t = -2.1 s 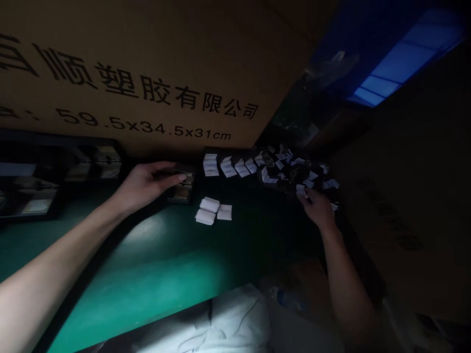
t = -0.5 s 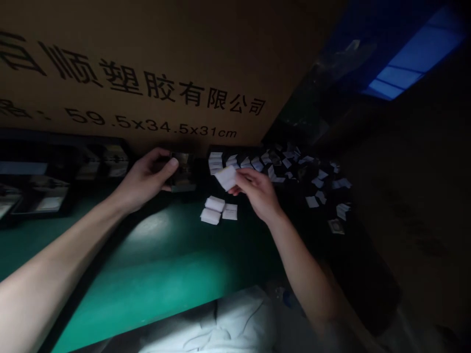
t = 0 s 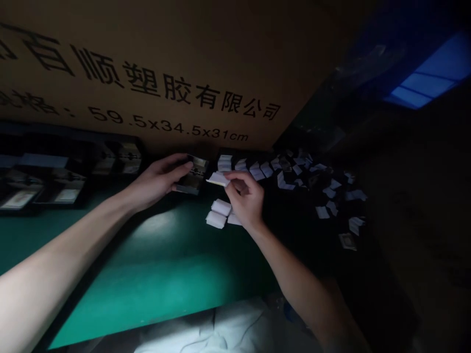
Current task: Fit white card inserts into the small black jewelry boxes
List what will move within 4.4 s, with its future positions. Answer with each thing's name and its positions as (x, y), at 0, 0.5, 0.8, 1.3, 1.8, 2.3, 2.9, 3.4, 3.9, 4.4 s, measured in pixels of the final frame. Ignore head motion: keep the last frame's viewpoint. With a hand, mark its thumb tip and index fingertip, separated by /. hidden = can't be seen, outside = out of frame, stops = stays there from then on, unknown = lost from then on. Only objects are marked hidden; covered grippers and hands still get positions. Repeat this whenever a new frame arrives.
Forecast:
small black jewelry box: (190, 175) (194, 176) (196, 178) (210, 182) (218, 186) (216, 187) (215, 188) (214, 185) (209, 187) (206, 187)
folded white and black card insert: (218, 178) (209, 183) (205, 187) (210, 183) (217, 181) (216, 183) (215, 184) (211, 182) (210, 186) (210, 186)
right hand: (226, 183)/(225, 182) (218, 188)/(213, 188) (215, 193)/(206, 196) (215, 189)/(215, 167) (218, 186)/(230, 156) (216, 187)/(221, 163) (215, 187)/(226, 160) (214, 189)/(224, 161) (219, 189)/(217, 163) (219, 189)/(211, 169)

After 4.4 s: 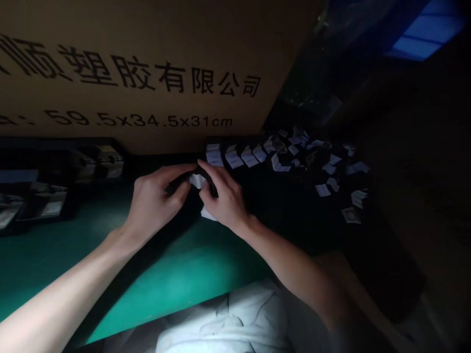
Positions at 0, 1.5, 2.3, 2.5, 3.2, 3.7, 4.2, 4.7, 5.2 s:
right hand: (208, 182)/(195, 162) (211, 180)/(198, 168) (211, 181)/(200, 173) (213, 180)/(199, 169) (214, 182)/(202, 159) (215, 180)/(201, 158) (212, 181)/(197, 168) stops

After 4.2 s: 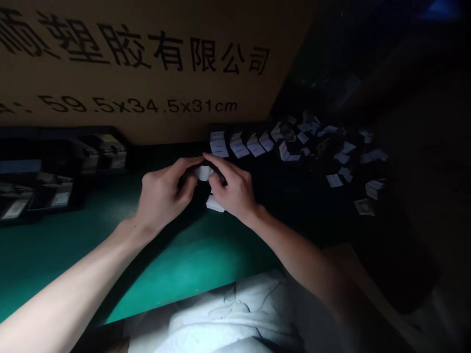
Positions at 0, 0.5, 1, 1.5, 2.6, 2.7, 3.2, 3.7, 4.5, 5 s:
small black jewelry box: (202, 175) (203, 174) (202, 172) (202, 171) (189, 157) (185, 156) (183, 154) (176, 150) (192, 161) (194, 163)
folded white and black card insert: (205, 173) (206, 173) (205, 170) (205, 168) (193, 155) (190, 152) (187, 149) (180, 143) (199, 152) (201, 153)
white padded insert with slit: (215, 202) (215, 202) (215, 202) (215, 202) (215, 202) (215, 202) (216, 195) (203, 195) (196, 177) (200, 174)
left hand: (190, 173)/(201, 160) (193, 174)/(202, 161) (193, 173)/(203, 158) (194, 173)/(201, 156) (185, 156)/(186, 142) (176, 148)/(182, 140) (167, 150)/(176, 138) (161, 148)/(168, 140) (182, 157)/(188, 151) (187, 156)/(190, 151)
right hand: (215, 170)/(200, 157) (216, 170)/(204, 154) (216, 170)/(201, 153) (218, 170)/(199, 150) (211, 165)/(209, 141) (218, 159)/(218, 156) (201, 203)/(223, 196) (201, 206)/(208, 197) (191, 183)/(198, 176) (193, 178)/(200, 172)

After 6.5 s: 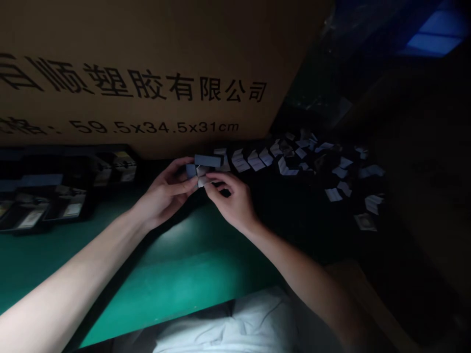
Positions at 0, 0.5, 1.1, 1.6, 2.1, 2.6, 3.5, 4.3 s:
white padded insert with slit: (202, 180) (205, 182) (207, 181) (207, 175) (208, 173) (205, 174) (203, 180) (202, 178)
left hand: (199, 180)/(193, 161) (204, 187)/(203, 158) (206, 185)/(204, 160) (206, 182)/(203, 163) (209, 182)/(206, 165) (203, 175)/(207, 174) (203, 190)/(209, 179) (200, 188)/(206, 182)
right hand: (206, 184)/(205, 178) (203, 182)/(215, 175) (204, 181)/(209, 178) (205, 176)/(213, 179) (209, 175)/(214, 178) (212, 183)/(205, 179) (209, 188)/(204, 185) (210, 188)/(201, 185)

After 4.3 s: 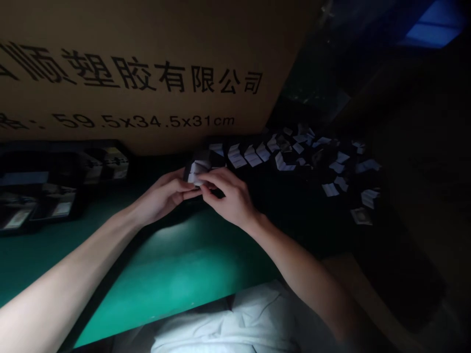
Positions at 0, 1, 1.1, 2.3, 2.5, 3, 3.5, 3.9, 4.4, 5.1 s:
small black jewelry box: (198, 170) (203, 166) (204, 166) (205, 168) (201, 168) (194, 172) (200, 172) (200, 172) (198, 171) (188, 168)
folded white and black card insert: (200, 165) hidden hidden hidden hidden (194, 162) (202, 165) (201, 164) (199, 163) (191, 158)
white padded insert with slit: (196, 176) (201, 170) (202, 170) (203, 173) (197, 170) (192, 174) (196, 177) (194, 179) (193, 178) (186, 171)
left hand: (194, 185)/(201, 180) (199, 177)/(200, 167) (200, 177)/(200, 165) (202, 179)/(201, 164) (200, 175)/(200, 162) (188, 169)/(189, 161) (189, 171)/(194, 162) (193, 168)/(196, 165) (192, 168)/(196, 163) (200, 177)/(192, 163)
right hand: (205, 185)/(195, 182) (203, 186)/(195, 180) (204, 185)/(196, 180) (208, 181)/(200, 179) (205, 184)/(196, 178) (218, 175)/(212, 172) (200, 185)/(195, 180) (197, 187)/(186, 179) (204, 183)/(193, 180) (225, 168)/(219, 167)

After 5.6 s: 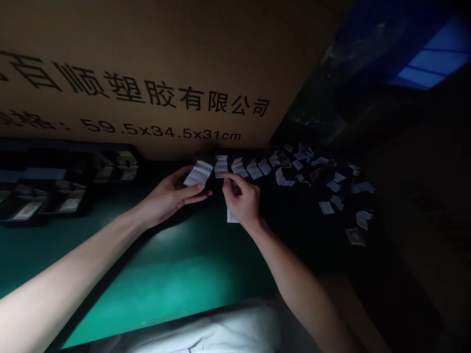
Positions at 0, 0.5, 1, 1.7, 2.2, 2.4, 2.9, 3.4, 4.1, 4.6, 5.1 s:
flat white square card: (233, 216) (233, 216) (233, 216) (233, 216) (233, 216) (233, 217) (206, 166) (207, 170) (209, 167) stops
left hand: (205, 185)/(200, 168) (198, 180)/(203, 172) (198, 177)/(199, 174) (200, 179)/(200, 177) (201, 183)/(198, 177) (199, 186)/(200, 174) (202, 187)/(204, 171) (207, 189)/(206, 173) (208, 191)/(203, 178) stops

